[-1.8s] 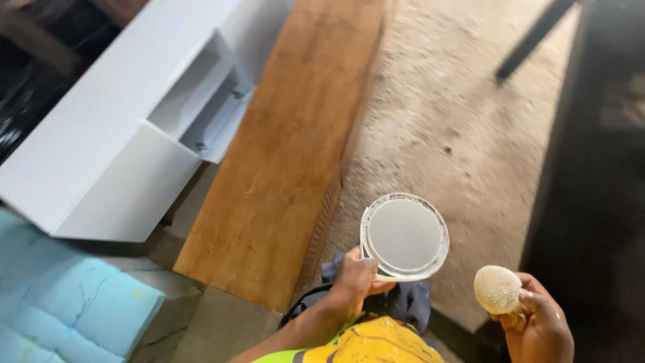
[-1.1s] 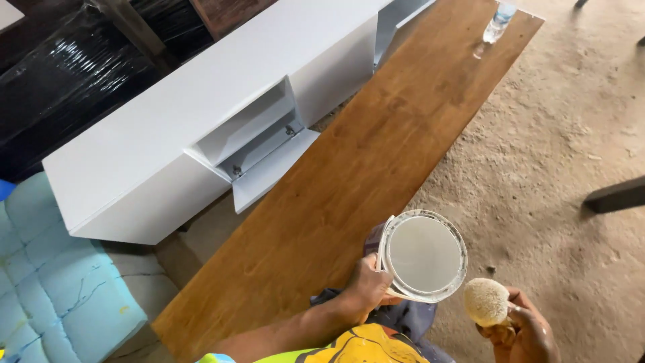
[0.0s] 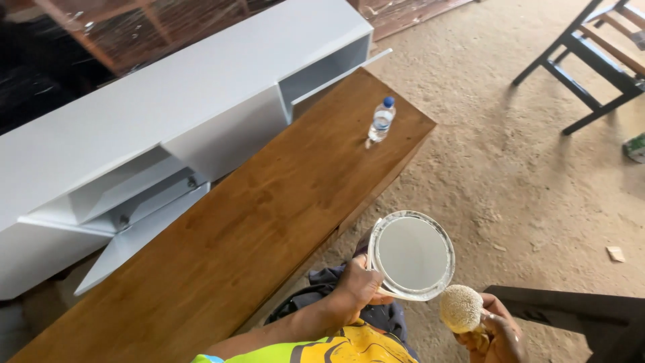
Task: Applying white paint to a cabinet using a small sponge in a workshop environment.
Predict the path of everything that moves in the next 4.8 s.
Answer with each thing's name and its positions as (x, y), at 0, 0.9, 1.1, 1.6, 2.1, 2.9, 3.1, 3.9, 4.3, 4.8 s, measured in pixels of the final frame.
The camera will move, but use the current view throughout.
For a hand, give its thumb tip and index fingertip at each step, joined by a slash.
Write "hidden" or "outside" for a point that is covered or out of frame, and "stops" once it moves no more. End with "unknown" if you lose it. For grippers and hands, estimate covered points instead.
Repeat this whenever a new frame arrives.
open can of white paint: (411, 255) (505, 105) (526, 92) (568, 30) outside outside outside outside outside outside
small paint-soaked sponge: (462, 311) (541, 135) (566, 113) (639, 39) (605, 26) outside outside outside outside outside
left hand: (379, 279)/(381, 258) (487, 113)/(481, 116) (506, 93)/(501, 100) (561, 41)/(545, 46) outside outside outside outside outside outside
right hand: (481, 313)/(473, 306) (564, 132)/(549, 133) (586, 109)/(571, 111) outside/(639, 39) (616, 21)/(609, 23) outside outside outside outside outside

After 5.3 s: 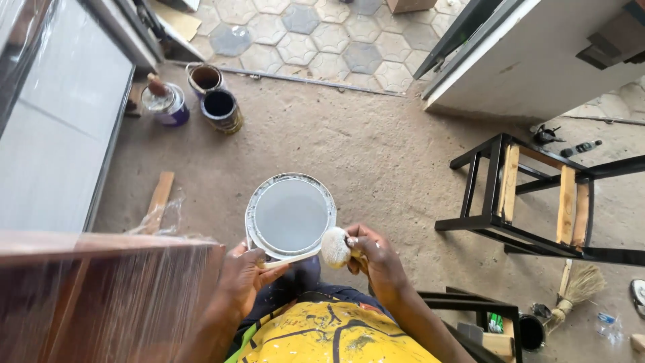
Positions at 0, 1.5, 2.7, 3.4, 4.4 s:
open can of white paint: (290, 217) outside outside outside outside
small paint-soaked sponge: (337, 248) outside outside outside outside
left hand: (271, 250)/(268, 233) outside/(314, 2) outside outside outside
right hand: (352, 239)/(342, 244) outside outside outside outside

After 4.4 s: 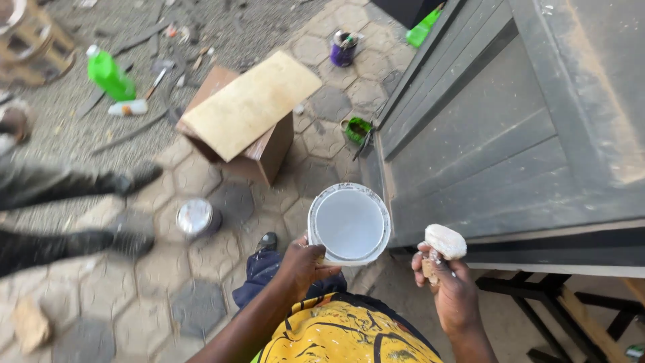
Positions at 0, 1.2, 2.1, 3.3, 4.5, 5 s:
open can of white paint: (349, 224) (306, 189) (304, 277) (339, 298) stops
small paint-soaked sponge: (444, 243) (344, 242) (387, 332) outside outside outside
left hand: (326, 249)/(323, 232) (277, 197)/(287, 196) (272, 300)/(278, 277) (297, 308)/(305, 289) stops
right hand: (430, 256)/(418, 252) (328, 228)/(316, 233) (367, 319)/(350, 317) (413, 355)/(405, 340) (414, 350)/(401, 339) (410, 344)/(396, 334)

